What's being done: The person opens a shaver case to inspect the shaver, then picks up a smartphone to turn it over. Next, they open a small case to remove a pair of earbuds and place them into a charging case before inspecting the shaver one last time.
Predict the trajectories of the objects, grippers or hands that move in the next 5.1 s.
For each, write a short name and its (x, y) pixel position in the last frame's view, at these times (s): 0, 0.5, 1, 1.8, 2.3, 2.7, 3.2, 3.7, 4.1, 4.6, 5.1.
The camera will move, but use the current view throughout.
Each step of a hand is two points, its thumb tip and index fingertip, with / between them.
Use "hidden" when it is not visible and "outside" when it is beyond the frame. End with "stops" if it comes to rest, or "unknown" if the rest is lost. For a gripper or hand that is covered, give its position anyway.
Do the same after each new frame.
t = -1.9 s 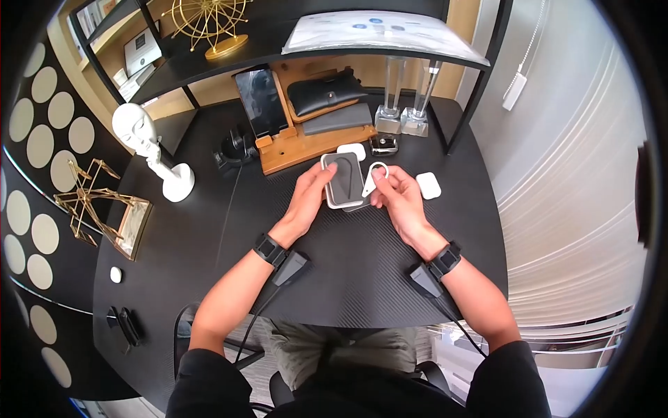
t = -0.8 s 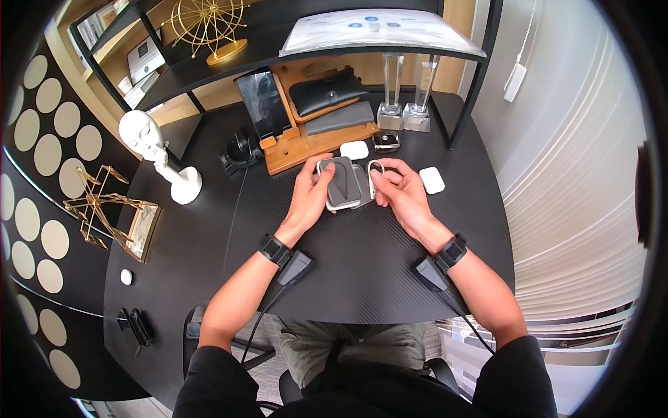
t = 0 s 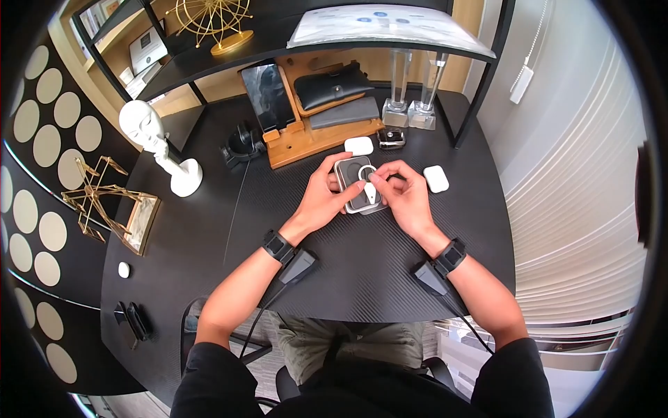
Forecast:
metal tin base with gray foam insert: (357, 184) (352, 177) (353, 176) (352, 175) (353, 177) (354, 177) (354, 177) (355, 177) (354, 169) (358, 172) (355, 176)
white teardrop-shaped ring tool: (368, 182) (374, 167) (366, 166) (358, 174) (362, 175) (366, 176) (363, 176) (359, 175) (352, 166) (355, 170) (353, 176)
left hand: (362, 185)/(352, 157) (351, 174)/(345, 152) (357, 184)/(345, 153) (354, 183)/(343, 147) (354, 182)/(347, 150) (355, 183)/(348, 151) (357, 185)/(349, 152) (350, 172)/(346, 149) (334, 161)/(335, 146) (340, 166)/(342, 149) (338, 162)/(341, 150)
right hand: (373, 182)/(373, 172) (373, 183)/(377, 168) (373, 183)/(370, 162) (370, 183)/(366, 170) (370, 186)/(365, 178) (371, 186)/(369, 177) (369, 186)/(365, 175) (368, 188)/(363, 173) (374, 175)/(375, 156) (377, 173)/(375, 160) (373, 178)/(373, 163)

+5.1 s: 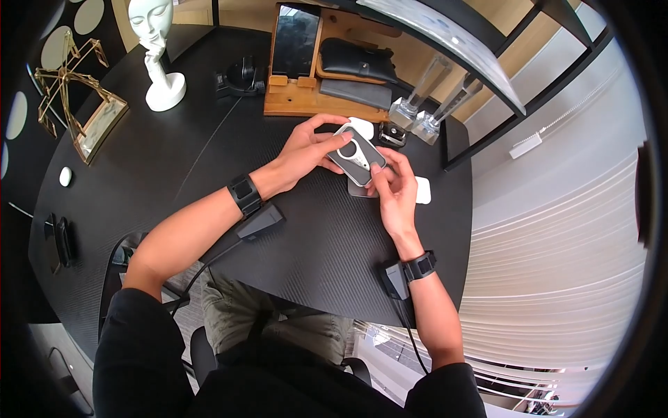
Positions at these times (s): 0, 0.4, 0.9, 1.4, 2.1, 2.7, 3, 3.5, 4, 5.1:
metal tin base with gray foam insert: (356, 156) (355, 156) (349, 145) (344, 135) (356, 162) (355, 159) (353, 162) (353, 163) (367, 164) (440, 184)
white teardrop-shaped ring tool: (354, 155) (353, 155) (348, 144) (341, 134) (360, 160) hidden hidden hidden hidden hidden
silver tin lid: (358, 189) (358, 189) (358, 189) (358, 176) (381, 151) (368, 157) (365, 159) (361, 159) (371, 161) (443, 181)
left hand: (348, 134)/(350, 124) (348, 135)/(348, 123) (344, 132)/(344, 116) (340, 129)/(332, 109) (355, 140)/(357, 132) (352, 136)/(356, 129) (349, 133)/(355, 127) (351, 135)/(356, 127) (350, 130)/(359, 124) (338, 126)/(347, 127)
right hand: (373, 165)/(377, 150) (373, 165)/(375, 150) (393, 159)/(398, 150) (369, 179)/(386, 173) (389, 166)/(391, 156) (369, 176)/(388, 150) (386, 165)/(389, 149) (381, 165)/(383, 154) (364, 185)/(390, 156) (402, 190)/(418, 178)

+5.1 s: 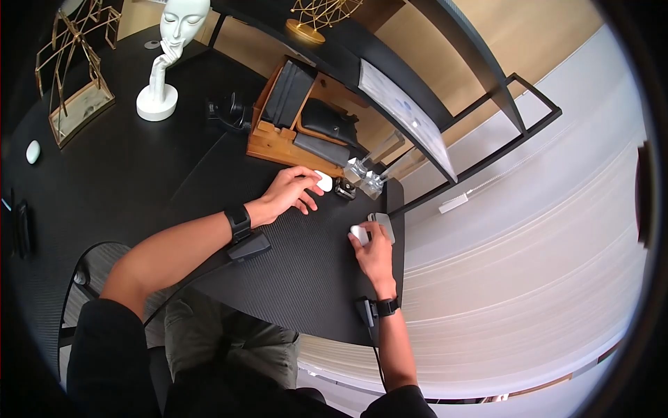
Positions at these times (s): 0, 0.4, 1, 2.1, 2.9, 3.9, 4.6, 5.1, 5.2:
white earbud charging case: (359, 235) (326, 206) (323, 199) (331, 207) (324, 202) stops
left hand: (316, 178)/(320, 179) (326, 194)/(327, 187) (325, 194)/(327, 188) (326, 196)/(329, 193) (326, 182)/(324, 192) (326, 197)/(327, 190) (318, 182)/(320, 180) (328, 200)/(329, 194) (326, 196)/(327, 190)
right hand: (355, 234)/(367, 225) (337, 201)/(326, 199) (329, 210)/(328, 198) (322, 216)/(329, 199) (322, 218)/(328, 195) (326, 211)/(329, 196) (325, 212)/(328, 201) stops

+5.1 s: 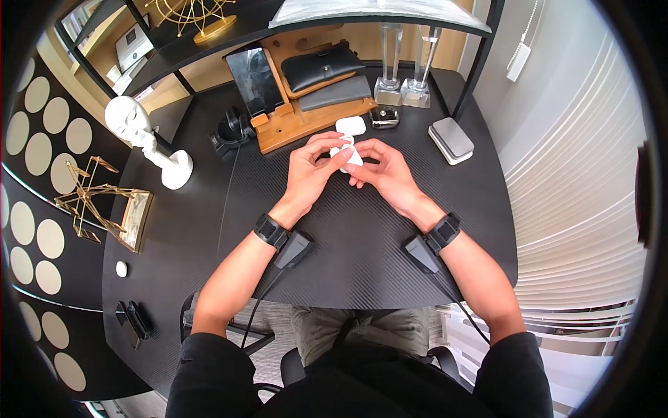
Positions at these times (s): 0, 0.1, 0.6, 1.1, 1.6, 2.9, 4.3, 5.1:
left hand: (345, 152)/(347, 142) (340, 149)/(342, 140) (341, 148)/(340, 134) (340, 146)/(340, 140) (323, 136)/(326, 135) (339, 144)/(340, 136) (342, 148)/(344, 135) (337, 143)/(334, 142)
right hand: (351, 165)/(350, 152) (349, 167)/(348, 152) (349, 168)/(348, 153) (353, 161)/(351, 147) (353, 163)/(351, 148) (350, 164)/(350, 152) (351, 165)/(354, 145) (353, 163)/(357, 140)

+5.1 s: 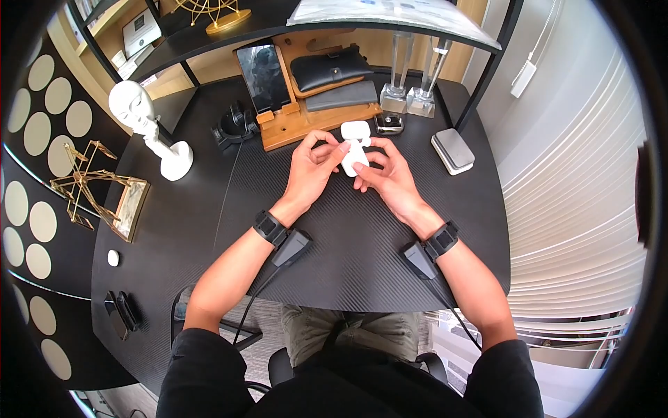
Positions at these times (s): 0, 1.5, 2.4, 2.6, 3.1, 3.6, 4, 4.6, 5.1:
white earbud charging case: (354, 160) (354, 158) (333, 151) (333, 149) (340, 159) (345, 156) (342, 162) stops
white earbud: hidden (372, 196) (363, 173) (364, 163) (365, 154) (369, 149) (368, 150) (363, 155) (359, 152)
left hand: (343, 146)/(339, 144) (347, 147)/(348, 145) (320, 133)/(326, 136) (324, 134)/(329, 138) (333, 139)/(341, 145) (340, 145)/(347, 144) (337, 140)/(345, 147) (344, 148)/(348, 149) (341, 145)/(347, 148)
right hand: (358, 166)/(362, 144) (356, 166)/(359, 148) (365, 161)/(360, 142) (368, 152)/(365, 146) (365, 152)/(363, 142) (369, 151)/(367, 138) (367, 154)/(365, 138) (355, 163)/(359, 146) (363, 157)/(362, 153)

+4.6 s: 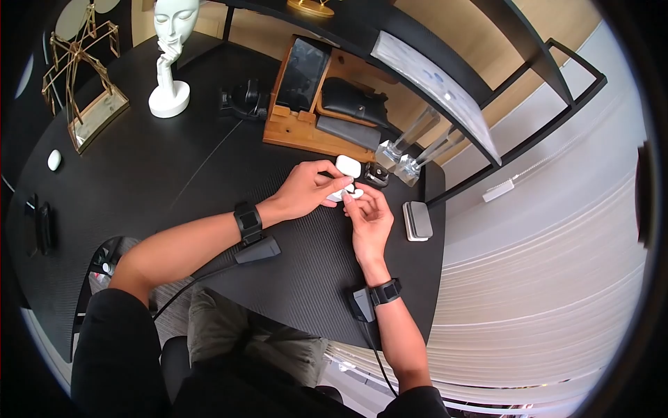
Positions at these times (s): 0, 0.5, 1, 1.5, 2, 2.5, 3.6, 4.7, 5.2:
white earbud charging case: (337, 193) (338, 192) (337, 193) (337, 183) (339, 186) (351, 186) (343, 189) (339, 191) (336, 192)
left hand: (346, 180)/(345, 181) (345, 176)/(344, 181) (346, 172)/(343, 178) (338, 162)/(343, 170) (341, 158)/(341, 179) (348, 170)/(347, 171) (345, 182)/(347, 172) (349, 190)/(349, 178) (346, 195)/(346, 188)
right hand: (347, 197)/(355, 184) (355, 195)/(354, 191) (354, 194)/(356, 190) (337, 195)/(346, 188) (340, 202)/(352, 182) (344, 199)/(361, 175) (336, 202)/(352, 174) stops

